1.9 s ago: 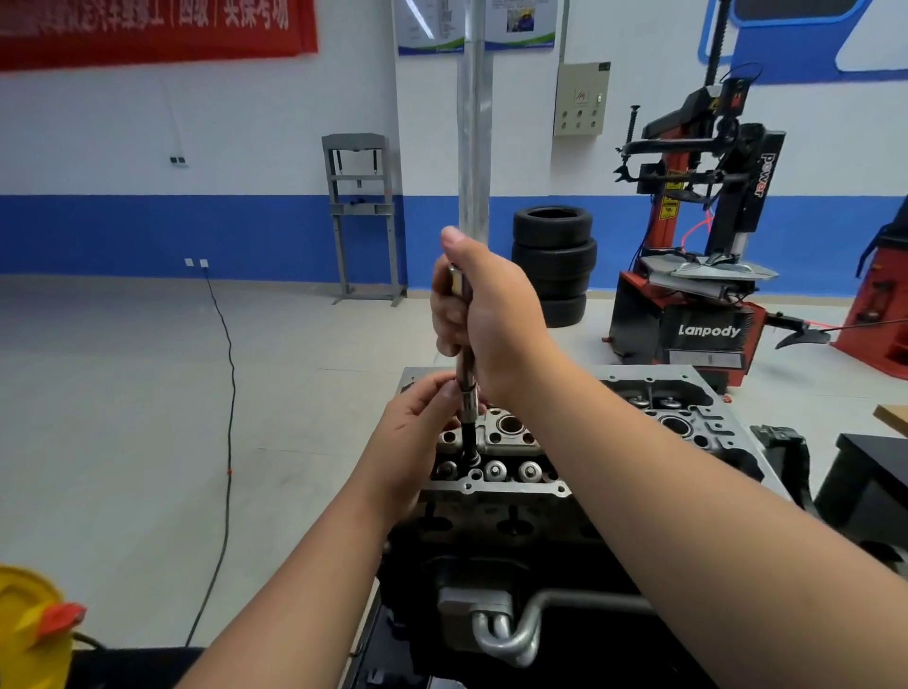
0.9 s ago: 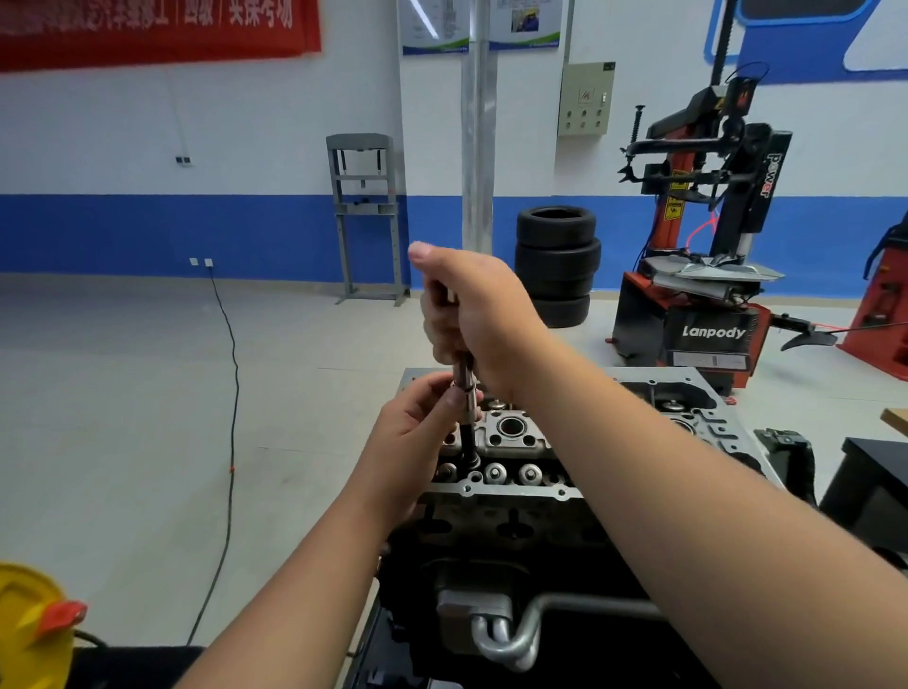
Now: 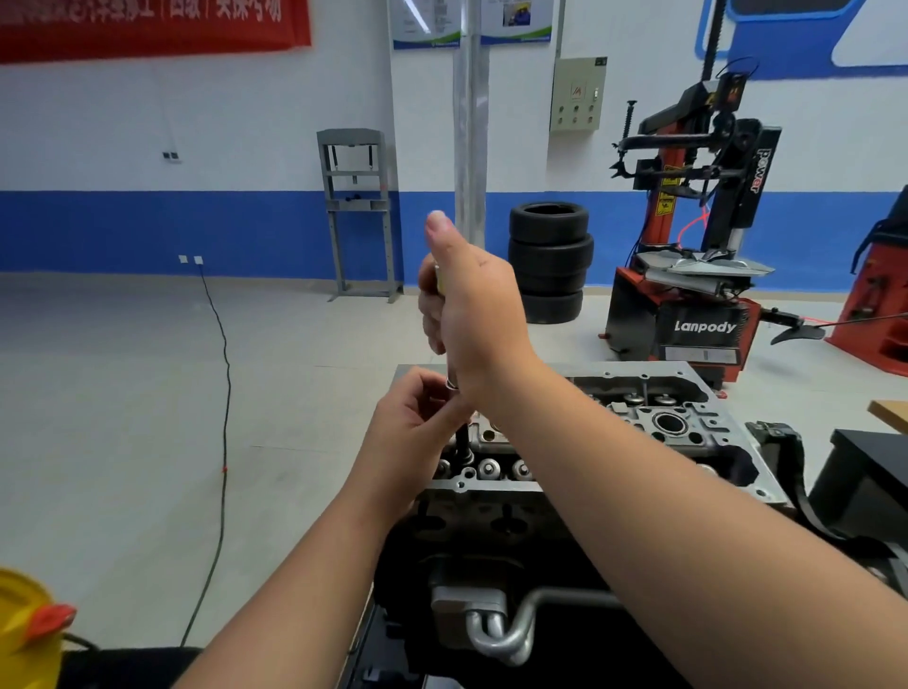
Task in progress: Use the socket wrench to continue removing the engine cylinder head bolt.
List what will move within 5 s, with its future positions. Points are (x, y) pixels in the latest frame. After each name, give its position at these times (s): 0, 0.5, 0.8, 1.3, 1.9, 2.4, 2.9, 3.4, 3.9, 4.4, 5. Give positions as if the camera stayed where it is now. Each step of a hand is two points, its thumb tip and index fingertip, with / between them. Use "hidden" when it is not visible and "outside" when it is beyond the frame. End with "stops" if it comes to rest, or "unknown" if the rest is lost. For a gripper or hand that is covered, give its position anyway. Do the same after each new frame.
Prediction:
chrome socket wrench extension with black bit: (453, 374) (449, 369) (447, 365) (451, 372) (432, 305) (456, 363) (445, 368) (447, 370) (453, 373) (449, 365) (465, 365)
left hand: (473, 388)/(466, 393) (461, 382)/(468, 379) (462, 376)/(473, 390) (468, 380)/(470, 382) (470, 393)/(461, 390) (468, 380)/(474, 372) (462, 384)/(467, 375) (459, 377)/(464, 372) (467, 387)/(474, 375) (452, 376)/(477, 377) (458, 378)/(485, 376)
right hand: (424, 229)/(427, 289) (421, 248)/(407, 297) (418, 242)/(421, 277) (440, 239)/(427, 279) (445, 232)/(408, 289) (457, 220)/(423, 278) (443, 217)/(401, 294) (440, 218)/(414, 278) (445, 212)/(438, 273) (433, 210)/(418, 294) (434, 252)/(448, 296)

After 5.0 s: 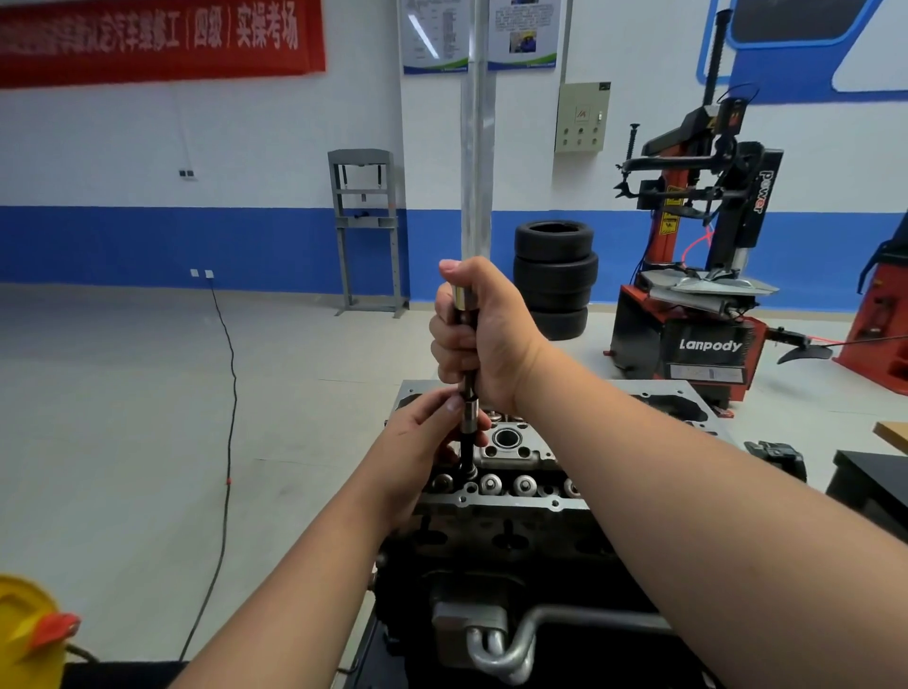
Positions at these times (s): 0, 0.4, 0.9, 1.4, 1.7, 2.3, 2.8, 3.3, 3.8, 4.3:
left hand: (461, 395)/(488, 392) (465, 393)/(487, 402) (472, 389)/(479, 389) (483, 395)/(484, 392) (483, 406)/(481, 402) (467, 390)/(477, 392) (475, 397)/(470, 405) (460, 391)/(473, 402) (470, 397)/(487, 403) (478, 404)/(494, 402)
right hand: (439, 274)/(452, 316) (438, 272)/(449, 318) (434, 264)/(445, 310) (440, 269)/(440, 310) (438, 250)/(428, 318) (445, 255)/(441, 305) (462, 226)/(425, 310) (450, 230)/(421, 312) (475, 229)/(441, 308) (473, 232)/(452, 312)

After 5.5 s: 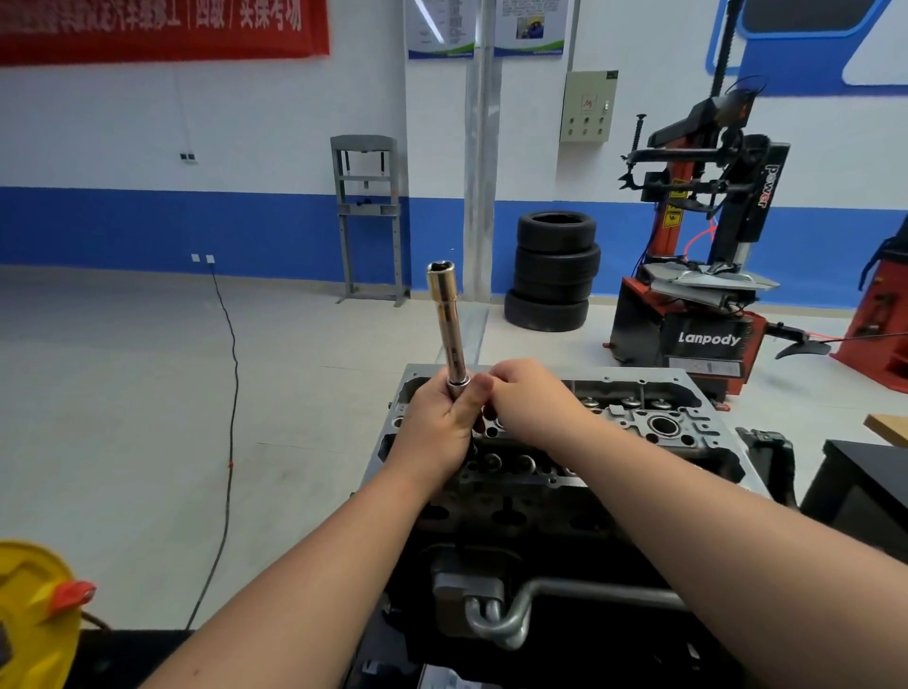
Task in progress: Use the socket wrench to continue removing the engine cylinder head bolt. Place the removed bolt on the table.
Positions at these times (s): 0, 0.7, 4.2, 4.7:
chrome socket wrench extension with black bit: (457, 369) (416, 292) hidden hidden
left hand: (493, 364)/(484, 402) (458, 291)/(447, 339) unknown
right hand: (483, 382)/(482, 405) (435, 409)/(451, 415) unknown

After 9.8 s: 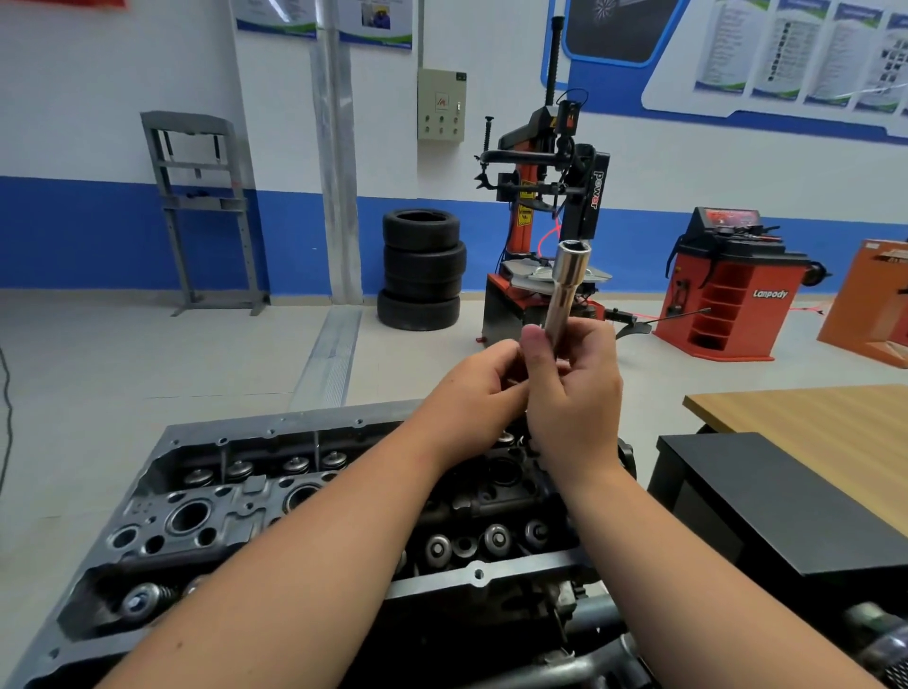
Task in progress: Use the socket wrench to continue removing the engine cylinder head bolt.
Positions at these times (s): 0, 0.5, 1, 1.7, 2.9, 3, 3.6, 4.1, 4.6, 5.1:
right hand: (528, 327)/(547, 327) (526, 330)/(547, 329) (525, 328)/(540, 330) (544, 329)/(522, 334) (522, 327)/(535, 329) (526, 328)/(534, 335) (543, 327)/(523, 343) (536, 330)/(521, 344) (535, 327)/(520, 343) (539, 327)/(527, 338)

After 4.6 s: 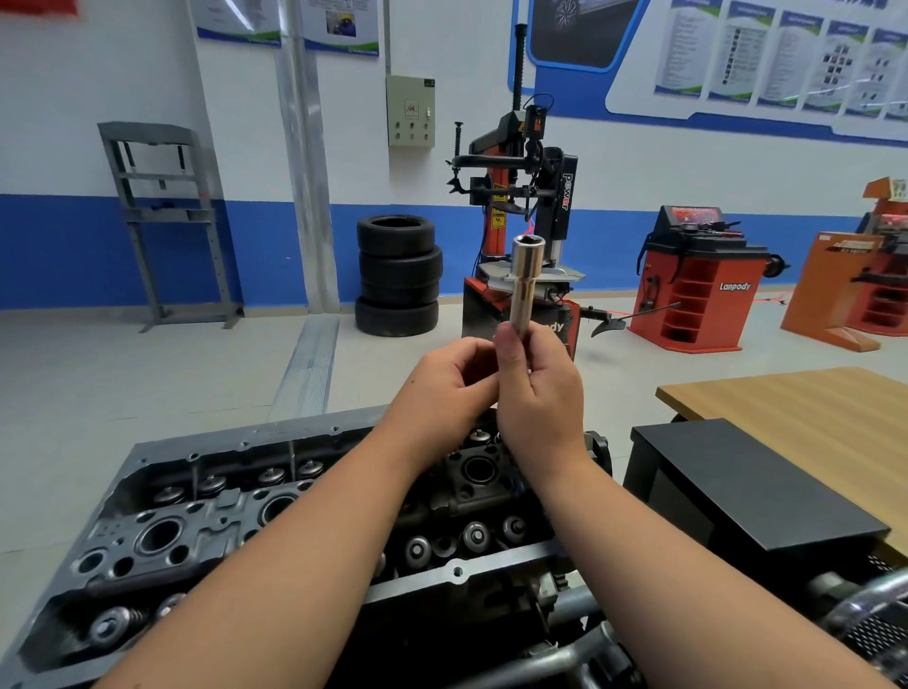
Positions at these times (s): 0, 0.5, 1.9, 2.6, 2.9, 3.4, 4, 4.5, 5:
left hand: (513, 366)/(517, 359) (517, 365)/(517, 360) (510, 367)/(509, 363) (517, 359)/(527, 347) (519, 362)/(528, 361) (520, 361)/(531, 357) (517, 366)/(532, 350) (523, 360)/(536, 353) (521, 350)/(537, 360)
right hand: (503, 326)/(489, 343) (506, 327)/(496, 337) (499, 324)/(501, 332) (518, 324)/(498, 337) (501, 321)/(511, 327) (499, 324)/(507, 328) (497, 322)/(511, 327) (497, 324)/(506, 320) (518, 322)/(496, 335)

